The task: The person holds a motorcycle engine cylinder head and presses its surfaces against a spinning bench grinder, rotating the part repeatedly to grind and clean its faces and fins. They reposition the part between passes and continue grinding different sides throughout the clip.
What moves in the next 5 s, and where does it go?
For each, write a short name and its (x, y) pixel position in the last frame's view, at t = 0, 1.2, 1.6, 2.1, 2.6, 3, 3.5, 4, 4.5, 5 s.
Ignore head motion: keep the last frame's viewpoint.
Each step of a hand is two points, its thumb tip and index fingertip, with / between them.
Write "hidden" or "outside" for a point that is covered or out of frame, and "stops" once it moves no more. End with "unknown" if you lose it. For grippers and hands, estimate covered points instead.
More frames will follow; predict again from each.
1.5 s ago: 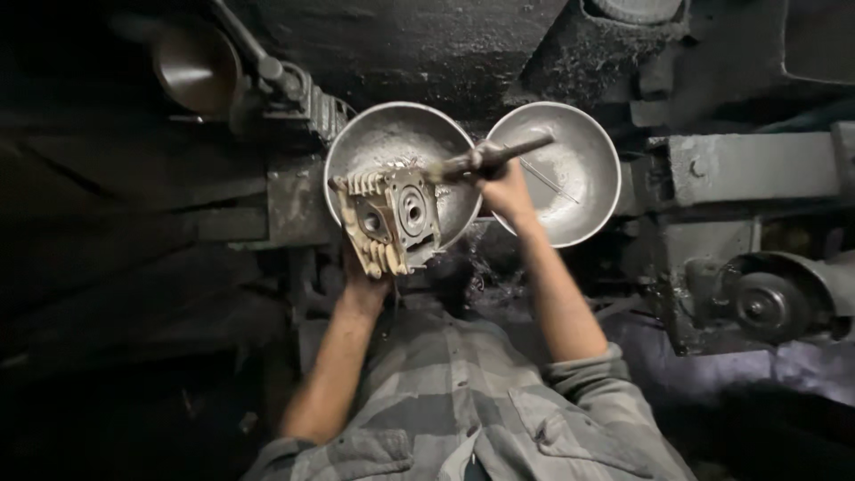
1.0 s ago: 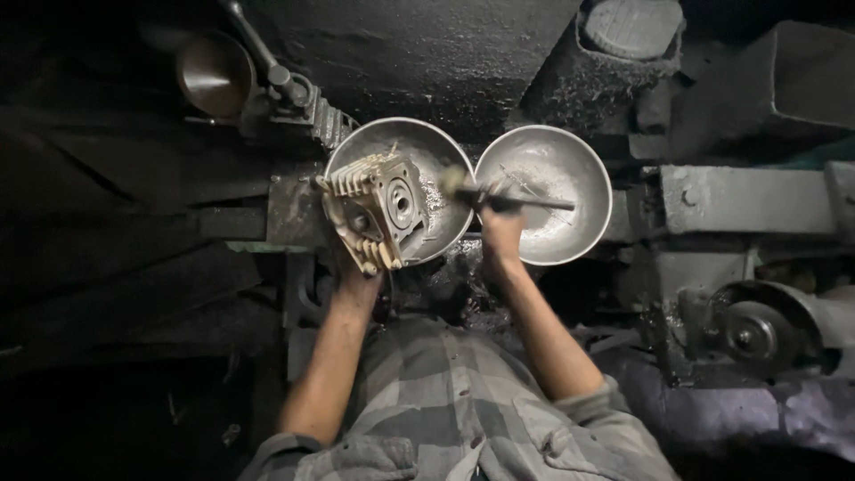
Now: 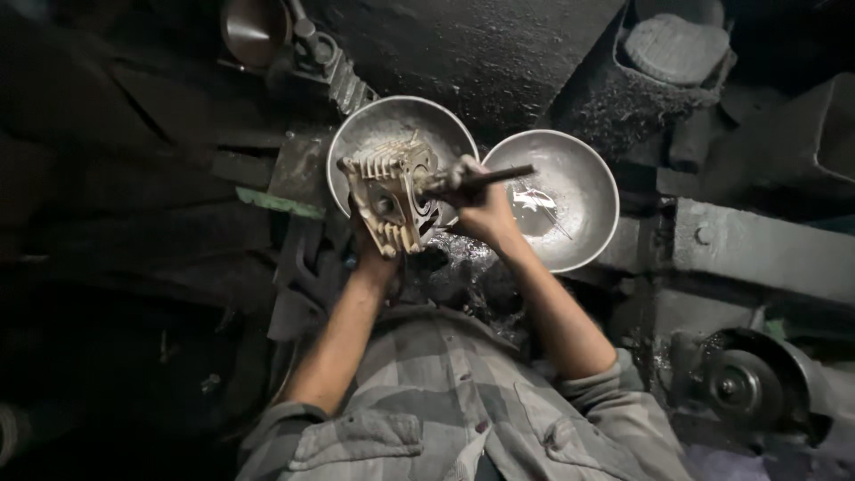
finned metal cylinder head: (391, 200) (376, 181) (379, 186) (386, 186) (383, 181) (366, 192) (388, 249) (561, 384) outside (646, 477)
dark-handled cleaning brush: (470, 180) (426, 220) (453, 151) (424, 163) (439, 150) (469, 163) (458, 199) stops
left hand: (355, 184)/(380, 170) (338, 177)/(363, 156) (341, 178)/(370, 169) (349, 167)/(366, 161) (346, 167)/(361, 163) (337, 179)/(361, 173) (340, 215)/(367, 208) (534, 345)/(566, 357) (620, 459)/(611, 447) (633, 474)/(618, 406)
right hand: (475, 183)/(477, 166) (434, 192)/(441, 195) (406, 170)/(424, 156) (396, 155)/(415, 139) (410, 147)/(409, 125) (437, 166)/(440, 160) (460, 203)/(481, 176) (650, 414)/(633, 351) outside/(693, 480) outside/(680, 458)

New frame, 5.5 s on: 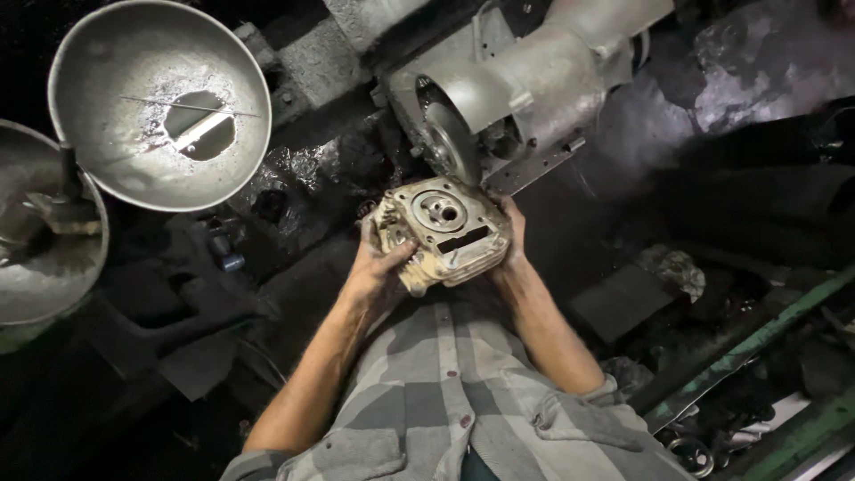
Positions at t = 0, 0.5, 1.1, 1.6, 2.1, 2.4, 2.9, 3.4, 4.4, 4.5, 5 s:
finned metal cylinder head: (441, 234) (471, 240) (480, 240) (453, 244) (440, 225) (437, 219) (423, 229) (447, 238) (468, 243) (474, 240) (506, 263)
left hand: (415, 247)/(395, 206) (442, 241)/(430, 205) (458, 231)/(446, 203) (419, 251)/(403, 209) (398, 226)/(397, 193) (389, 213)/(401, 186) (391, 238)/(374, 197) (422, 242)/(400, 200) (458, 251)/(428, 207) (461, 242)/(435, 202) (479, 260)/(482, 232)
right hand: (501, 192)/(467, 190) (529, 217)/(491, 210) (535, 230)/(497, 218) (513, 209)/(485, 208) (524, 187)/(468, 185) (520, 185)/(467, 181) (503, 189)/(449, 189) (507, 199)/(477, 193) (498, 211)/(485, 201) (500, 216)/(490, 205) (533, 270)/(562, 239)

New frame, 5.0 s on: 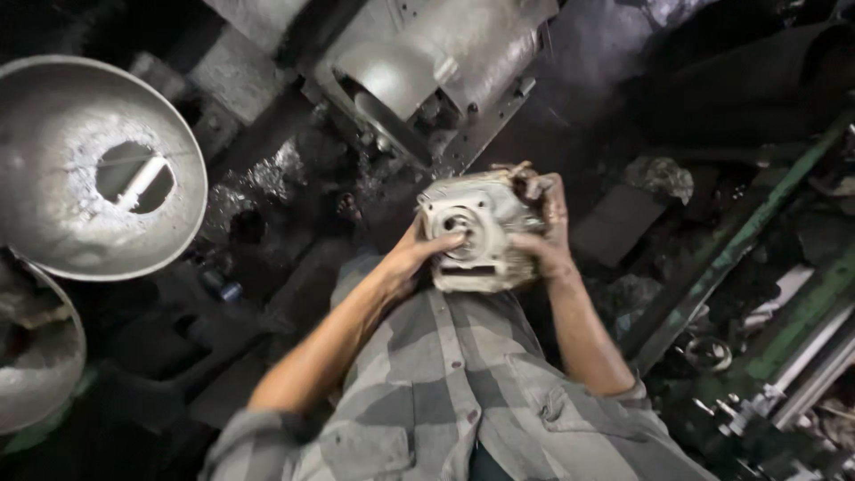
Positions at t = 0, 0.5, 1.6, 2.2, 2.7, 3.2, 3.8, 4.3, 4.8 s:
finned metal cylinder head: (481, 230) (482, 213) (484, 215) (479, 215) (471, 220) (449, 226) (440, 223) (431, 213) (385, 240)
left hand: (453, 235)/(451, 203) (461, 221)/(481, 187) (465, 226)/(491, 198) (458, 217)/(487, 207) (452, 211)/(484, 219) (404, 235)/(415, 236) (380, 243)/(398, 198) (375, 229)/(394, 193) (342, 273)/(342, 221)
right hand: (508, 230)/(530, 190) (467, 225)/(522, 164) (460, 222)/(501, 161) (457, 214)/(499, 153) (466, 184)/(489, 152) (501, 175)/(492, 175) (500, 157)/(473, 167) (493, 148)/(456, 151) (442, 192)/(417, 198)

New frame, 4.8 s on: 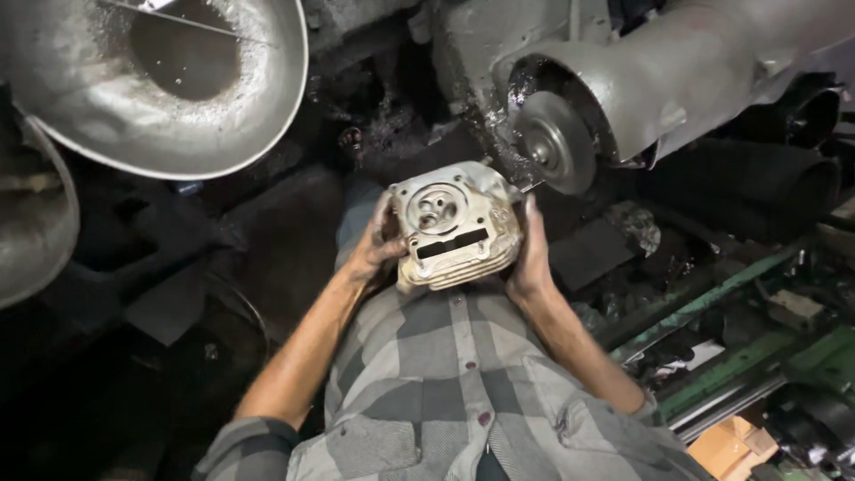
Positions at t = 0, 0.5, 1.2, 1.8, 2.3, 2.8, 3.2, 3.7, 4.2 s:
finned metal cylinder head: (454, 226) (471, 253) (521, 234) (521, 227) (530, 224) (531, 224) (512, 213) (528, 216) (522, 214)
left hand: (409, 249)/(410, 186) (395, 352)/(371, 279) (483, 254)/(467, 185) (485, 221)/(465, 172) (506, 210)/(482, 169) (506, 213)/(484, 168) (481, 209)/(461, 165) (497, 188)/(476, 159) (493, 203)/(475, 165)
right hand: (535, 203)/(494, 191) (520, 209)/(467, 202) (573, 182)/(546, 181) (550, 186)/(538, 168) (554, 188)/(535, 174) (565, 183)/(542, 169) (553, 160)/(524, 149) (565, 175)/(536, 163) (555, 172)/(528, 162)

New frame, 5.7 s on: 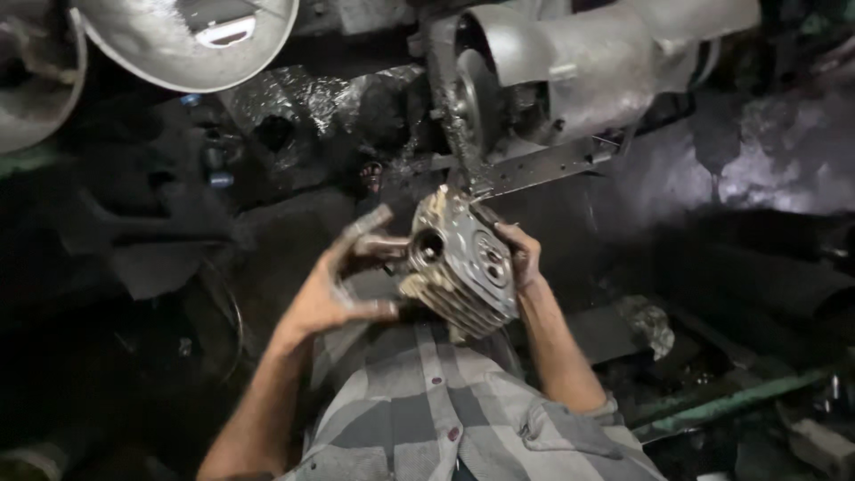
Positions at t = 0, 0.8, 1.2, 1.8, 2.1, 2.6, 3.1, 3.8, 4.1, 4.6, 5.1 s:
finned metal cylinder head: (461, 262) (486, 246) (488, 231) (500, 261) (493, 240) (484, 231) (517, 270) (505, 286) (475, 240) (496, 225) (470, 219)
left hand: (397, 311)/(386, 213) (472, 264)/(464, 185) (479, 229)/(464, 175) (452, 315)/(472, 194) (471, 269)/(466, 176) (457, 253)/(451, 166) (462, 305)/(503, 202) (457, 307)/(478, 210) (437, 230)/(457, 221) (443, 195)/(482, 193) (420, 186)/(464, 186)
right hand: (501, 224)/(470, 214) (517, 220)/(497, 212) (526, 210)/(503, 206) (554, 224)/(532, 207) (537, 203)/(514, 201) (528, 199)/(511, 197) (582, 242)/(564, 221) (567, 287)/(532, 262) (540, 223)/(505, 213) (561, 197)/(528, 196) (539, 200)/(512, 192)

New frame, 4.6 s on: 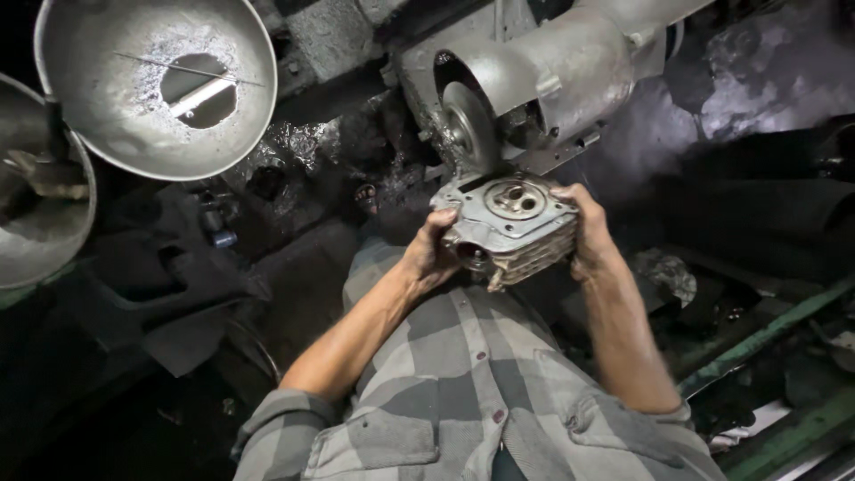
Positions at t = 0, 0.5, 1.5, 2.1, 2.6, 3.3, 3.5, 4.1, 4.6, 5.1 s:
finned metal cylinder head: (508, 227) (482, 227) (555, 274) (532, 252) (534, 237) (528, 237) (513, 232) (497, 233) (516, 238) (499, 229)
left hand: (454, 213)/(487, 200) (430, 210)/(468, 197) (499, 280)/(532, 252) (486, 221)/(511, 229) (490, 203)/(522, 222) (484, 224)/(524, 220) (469, 214)/(520, 219) (463, 211)/(501, 215) (482, 224)/(511, 216) (459, 209)/(500, 208)
right hand: (563, 188)/(530, 192) (543, 195)/(515, 192) (615, 336)/(598, 300) (515, 269)/(587, 237) (505, 248)/(592, 227) (471, 253)/(584, 233) (459, 238)/(558, 213) (446, 225)/(531, 203) (466, 240)/(553, 214) (451, 227)/(518, 194)

